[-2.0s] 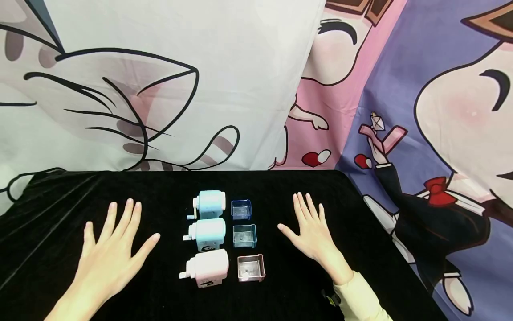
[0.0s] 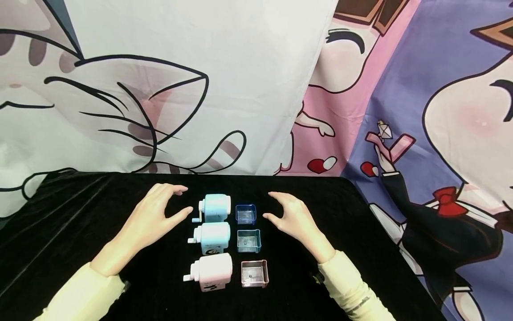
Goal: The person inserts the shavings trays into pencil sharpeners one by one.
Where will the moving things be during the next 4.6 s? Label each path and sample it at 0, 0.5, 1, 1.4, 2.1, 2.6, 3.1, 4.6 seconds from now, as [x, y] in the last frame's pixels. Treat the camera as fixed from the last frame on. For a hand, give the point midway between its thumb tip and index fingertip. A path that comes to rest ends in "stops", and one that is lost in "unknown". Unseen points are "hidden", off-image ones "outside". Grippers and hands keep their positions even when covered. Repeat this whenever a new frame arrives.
left hand: [186, 200] [197, 200] [203, 202] [208, 202] [214, 203] stops
right hand: [266, 205] [255, 209] [251, 211] [250, 212] [248, 215] [246, 215] [246, 215] [238, 214]

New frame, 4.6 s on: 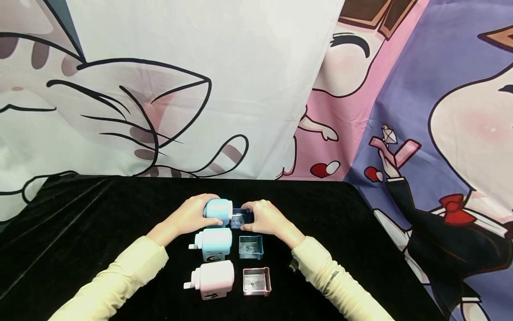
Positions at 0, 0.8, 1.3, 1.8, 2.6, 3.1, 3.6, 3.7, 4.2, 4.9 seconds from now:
right hand: [240, 219] [236, 221] [234, 221] [230, 220] [228, 220] [231, 219] [230, 219] stops

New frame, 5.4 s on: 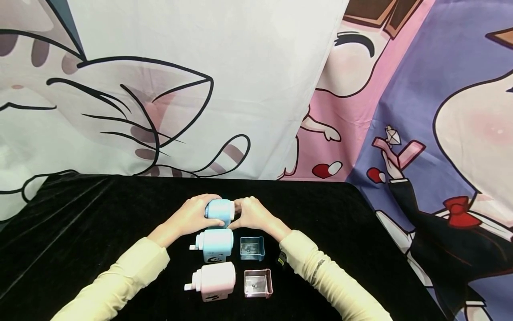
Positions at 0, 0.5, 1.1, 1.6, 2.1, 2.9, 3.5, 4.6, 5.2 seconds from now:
left hand: [221, 212] [221, 212] [221, 212] [221, 212] [219, 207] [215, 206] [217, 209] [224, 226] [225, 236]
right hand: [226, 219] [226, 219] [226, 219] [227, 219] [229, 218] [236, 214] [240, 212] [249, 228] [253, 241]

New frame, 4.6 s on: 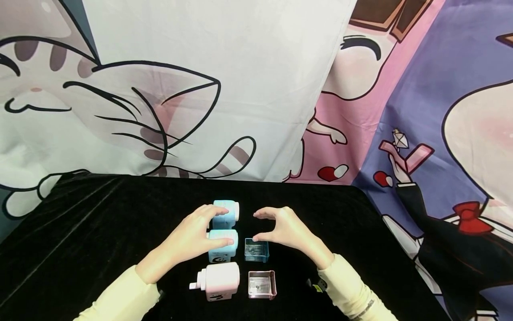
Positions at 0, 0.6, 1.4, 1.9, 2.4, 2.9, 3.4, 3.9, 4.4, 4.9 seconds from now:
left hand: [229, 226] [229, 236] [228, 239] [228, 242] stops
right hand: [253, 229] [258, 242] [260, 248] [259, 251] [260, 252] [260, 252] [260, 252] [258, 251] [255, 251] [251, 251]

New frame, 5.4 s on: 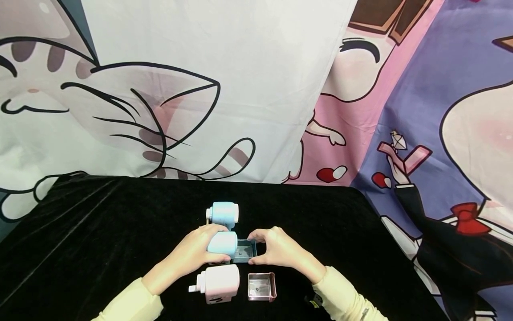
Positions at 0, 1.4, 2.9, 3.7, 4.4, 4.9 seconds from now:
teal transparent shavings tray: [244, 251] [238, 251] [235, 252] stops
right hand: [247, 253] [240, 253] [235, 253] stops

